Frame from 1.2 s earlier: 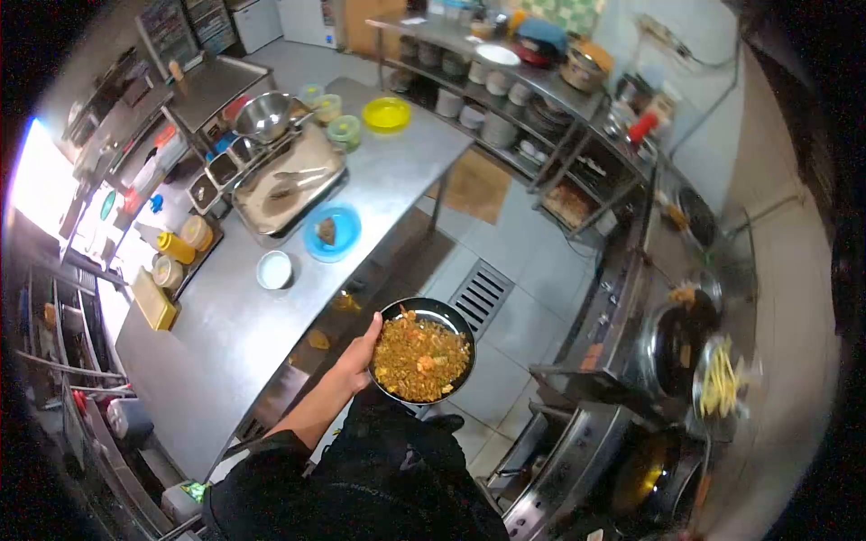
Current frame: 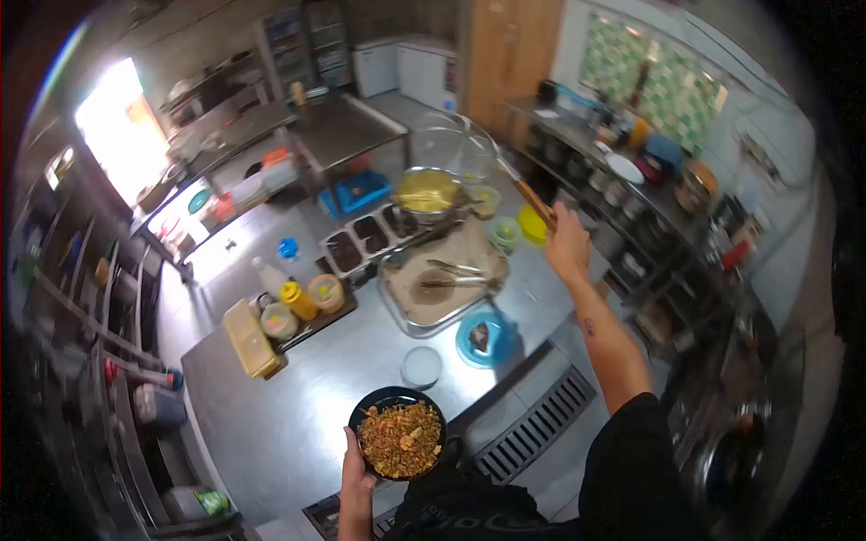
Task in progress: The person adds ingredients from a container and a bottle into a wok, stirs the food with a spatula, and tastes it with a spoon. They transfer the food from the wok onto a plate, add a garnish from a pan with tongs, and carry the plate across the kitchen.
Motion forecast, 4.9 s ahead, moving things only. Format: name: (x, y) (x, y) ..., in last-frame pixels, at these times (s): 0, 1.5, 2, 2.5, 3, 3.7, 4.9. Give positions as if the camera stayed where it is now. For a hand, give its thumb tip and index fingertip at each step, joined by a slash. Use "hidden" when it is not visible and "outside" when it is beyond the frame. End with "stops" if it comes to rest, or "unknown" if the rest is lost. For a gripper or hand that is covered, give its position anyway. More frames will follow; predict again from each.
black plate of fried rice: (398, 434) (488, 337) (610, 224) (643, 165) (549, 112) (464, 72) (327, 95)
left hand: (345, 427)/(374, 421) (461, 295)/(482, 320) (579, 195)/(595, 217) (614, 147)/(624, 164) (528, 99)/(533, 110) (453, 64)/(458, 75) (319, 91)/(320, 100)

